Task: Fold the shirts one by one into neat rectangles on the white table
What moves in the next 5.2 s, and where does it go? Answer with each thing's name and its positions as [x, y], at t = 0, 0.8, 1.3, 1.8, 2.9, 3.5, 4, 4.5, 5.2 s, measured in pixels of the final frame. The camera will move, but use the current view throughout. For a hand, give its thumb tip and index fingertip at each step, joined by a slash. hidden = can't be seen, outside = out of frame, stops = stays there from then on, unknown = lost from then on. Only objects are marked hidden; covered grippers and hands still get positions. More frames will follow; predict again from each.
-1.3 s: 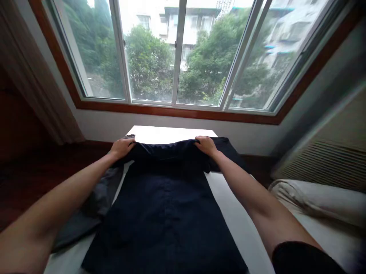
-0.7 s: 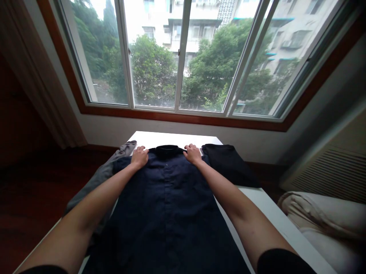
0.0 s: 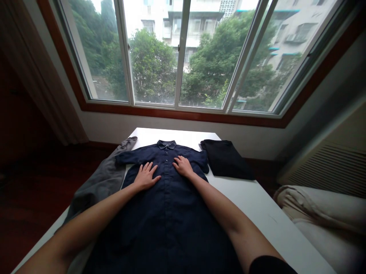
navy button-up shirt: [166, 193] [164, 200] [164, 208] [167, 210] [169, 201] [177, 201] [177, 200] [175, 200] [175, 198]
left hand: [160, 176]/[157, 166] outside/[141, 267] outside [167, 260]/[165, 257] [200, 174]/[198, 166] unknown
right hand: [174, 164]/[175, 159] outside/[199, 267] outside [215, 167]/[212, 165] [207, 158]/[207, 158] [220, 154]/[223, 159] [211, 155]/[214, 156] [200, 161]/[197, 161] [193, 165]/[193, 159]

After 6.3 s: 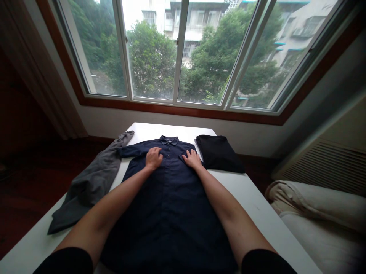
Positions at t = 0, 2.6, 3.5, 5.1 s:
navy button-up shirt: [166, 185] [165, 185] [165, 183] [158, 176]
left hand: [161, 154]/[162, 149] [131, 148]/[132, 145] [127, 147]/[127, 144] [136, 140]/[138, 132]
right hand: [183, 156]/[188, 151] [117, 221]/[113, 200] [126, 182]/[124, 178] [135, 155]/[140, 149]

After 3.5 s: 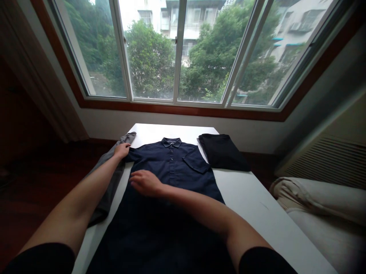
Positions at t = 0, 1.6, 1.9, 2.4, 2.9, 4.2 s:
navy button-up shirt: [170, 185] [163, 178] [164, 178] [170, 178] [168, 176] [170, 181]
left hand: [130, 149]/[130, 147] [139, 143]/[140, 134] [150, 142]/[150, 143] [157, 153]/[154, 147] [157, 150]/[154, 145] [230, 254]/[234, 250]
right hand: [132, 185]/[130, 182] [138, 158]/[143, 151] [150, 161]/[151, 160] [185, 155]/[187, 150] [186, 152]/[188, 148] [194, 146]/[192, 144]

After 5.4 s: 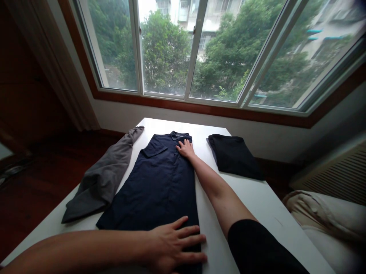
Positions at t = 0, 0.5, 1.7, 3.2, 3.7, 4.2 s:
navy button-up shirt: [168, 178] [167, 179] [171, 175] [172, 175] [177, 173] [182, 173]
left hand: outside/[209, 260] outside [166, 191]/[171, 188] [158, 145]/[157, 142] unknown
right hand: [177, 145]/[180, 141] [181, 144]/[184, 140] [173, 169]/[172, 166] [130, 221]/[130, 216] [160, 213]/[158, 212] [169, 222]/[160, 220]

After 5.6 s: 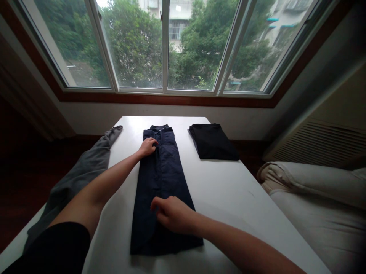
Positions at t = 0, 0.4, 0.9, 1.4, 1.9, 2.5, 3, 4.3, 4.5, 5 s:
left hand: [154, 146]/[158, 144] [158, 149]/[159, 148] [159, 149]/[159, 148] [159, 151]/[161, 146] [162, 160]/[162, 151] [162, 158]/[159, 149] unknown
right hand: [159, 216]/[152, 213] [161, 225]/[157, 223] [162, 230]/[158, 230] [158, 222]/[155, 221] [149, 240]/[136, 218] outside/[114, 253] outside/[116, 255] [171, 171]/[168, 164] stops

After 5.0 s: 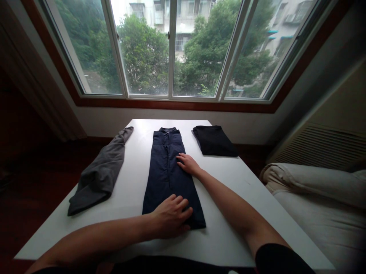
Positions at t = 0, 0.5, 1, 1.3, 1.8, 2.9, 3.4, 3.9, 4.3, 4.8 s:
left hand: [190, 231]/[192, 211] [176, 222]/[184, 214] [173, 214]/[180, 206] [176, 208]/[177, 207] [175, 196]/[177, 197] [181, 219]/[185, 221] [172, 195]/[175, 194] [169, 185]/[167, 184] [168, 181]/[165, 184] [167, 200]/[168, 197]
right hand: [178, 163]/[176, 158] [178, 163]/[176, 158] [178, 164]/[175, 158] [178, 164]/[175, 158] [178, 161]/[176, 160] [175, 164]/[175, 164] [174, 169]/[176, 172] [172, 200]/[183, 195] [176, 187]/[174, 183] [189, 178]/[190, 180]

